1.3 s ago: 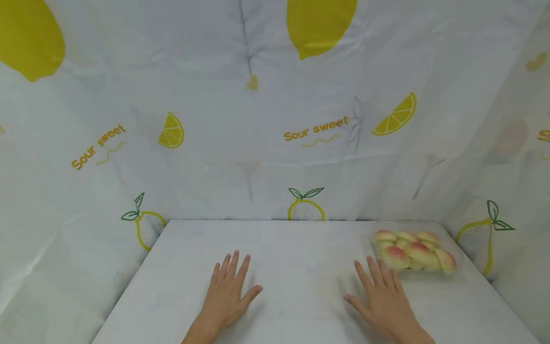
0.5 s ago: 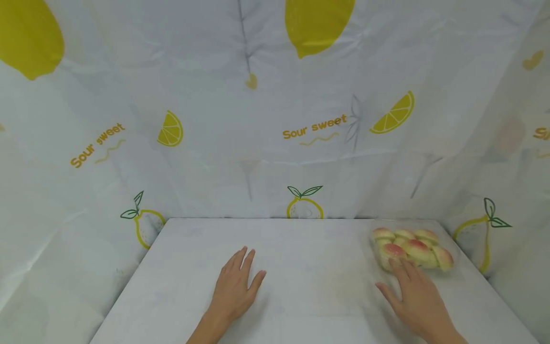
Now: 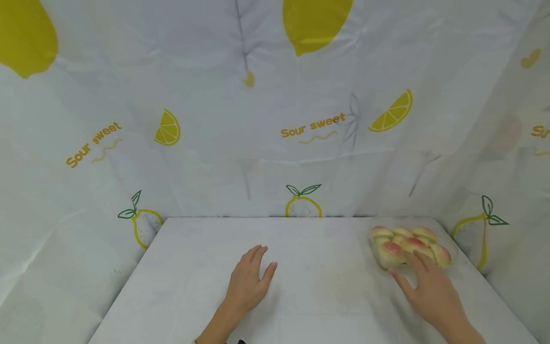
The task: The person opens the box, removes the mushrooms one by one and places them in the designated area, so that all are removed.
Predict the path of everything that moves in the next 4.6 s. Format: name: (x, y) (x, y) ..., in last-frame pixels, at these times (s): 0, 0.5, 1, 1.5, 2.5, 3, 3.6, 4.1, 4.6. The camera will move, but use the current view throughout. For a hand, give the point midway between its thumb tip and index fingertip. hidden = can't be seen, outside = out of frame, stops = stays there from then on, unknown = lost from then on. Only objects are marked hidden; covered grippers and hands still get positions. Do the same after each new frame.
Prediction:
left hand: (278, 258) (296, 252) (310, 251) (323, 250) (335, 250) unknown
right hand: (406, 265) (419, 255) (436, 248) (446, 246) (455, 247) (454, 248) (452, 250) (450, 252) (448, 254)

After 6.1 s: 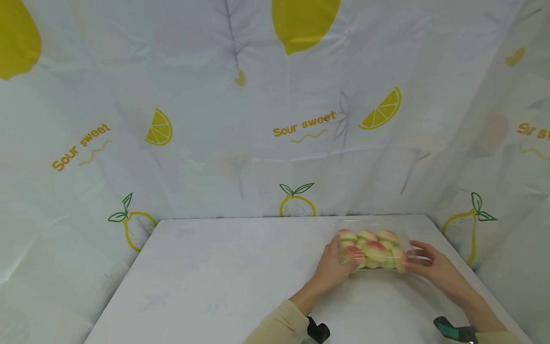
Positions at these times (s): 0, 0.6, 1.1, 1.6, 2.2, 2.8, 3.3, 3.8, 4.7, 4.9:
clear plastic clamshell box: (371, 247) (360, 247) (352, 248) (343, 248) (329, 248) (316, 248) (306, 247) (297, 249) (292, 257) (292, 258)
yellow toy mushroom with red-topped cap: (376, 251) (364, 251) (355, 252) (345, 252) (332, 252) (318, 252) (308, 252) (297, 253) (291, 262) (291, 263)
left hand: (355, 248) (345, 248) (337, 249) (328, 249) (314, 250) (301, 250) (290, 250) (281, 251) (272, 260) (272, 262)
right hand: (414, 253) (402, 253) (392, 252) (382, 253) (368, 252) (353, 253) (342, 253) (333, 255) (330, 265) (332, 267)

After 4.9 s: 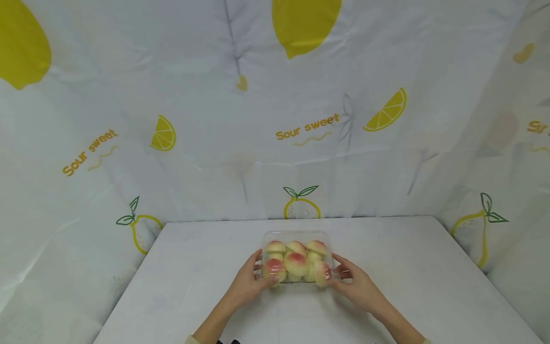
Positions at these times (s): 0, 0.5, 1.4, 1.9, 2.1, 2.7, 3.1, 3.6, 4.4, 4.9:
yellow toy mushroom with red-topped cap: (296, 266) (297, 267) (297, 267) (297, 267) (297, 267) (297, 271) (298, 274) (299, 281) stops
left hand: (276, 265) (277, 266) (276, 266) (277, 266) (277, 264) (274, 270) (277, 276) stops
right hand: (337, 270) (342, 273) (342, 272) (339, 269) (336, 268) (335, 272) (338, 268) (342, 256) (343, 236) (342, 228)

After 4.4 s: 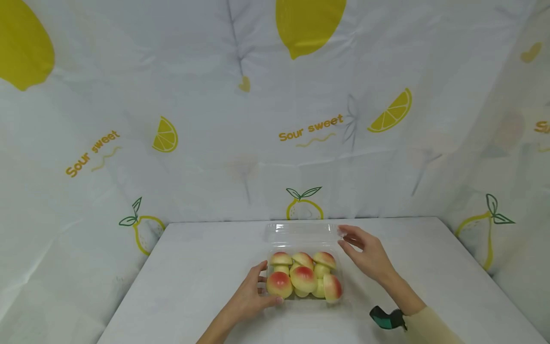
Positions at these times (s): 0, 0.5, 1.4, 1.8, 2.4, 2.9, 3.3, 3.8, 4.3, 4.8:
right hand: (347, 238) (345, 230) (342, 232) (341, 237) (341, 243) (341, 246) (344, 249) (344, 250) (334, 262) (320, 281)

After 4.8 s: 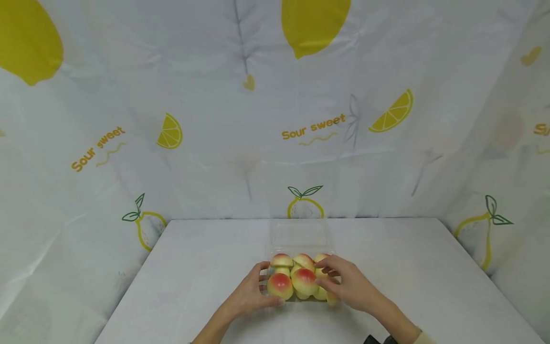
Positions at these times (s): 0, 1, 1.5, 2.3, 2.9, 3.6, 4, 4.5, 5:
yellow toy mushroom with red-topped cap: (304, 283) (304, 282) (304, 280) (317, 276) (329, 269) (345, 254) (352, 247) (356, 242) (362, 244)
right hand: (321, 278) (310, 286) (310, 283) (323, 276) (336, 268) (353, 251) (359, 244) (363, 240) (367, 240)

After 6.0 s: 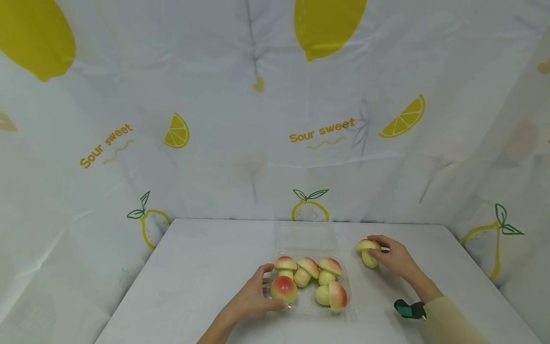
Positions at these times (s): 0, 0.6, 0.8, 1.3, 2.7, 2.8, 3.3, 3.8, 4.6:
right hand: (375, 246) (375, 247) (374, 247) (367, 246) (329, 264) (326, 267) (313, 277) (305, 283) (292, 290)

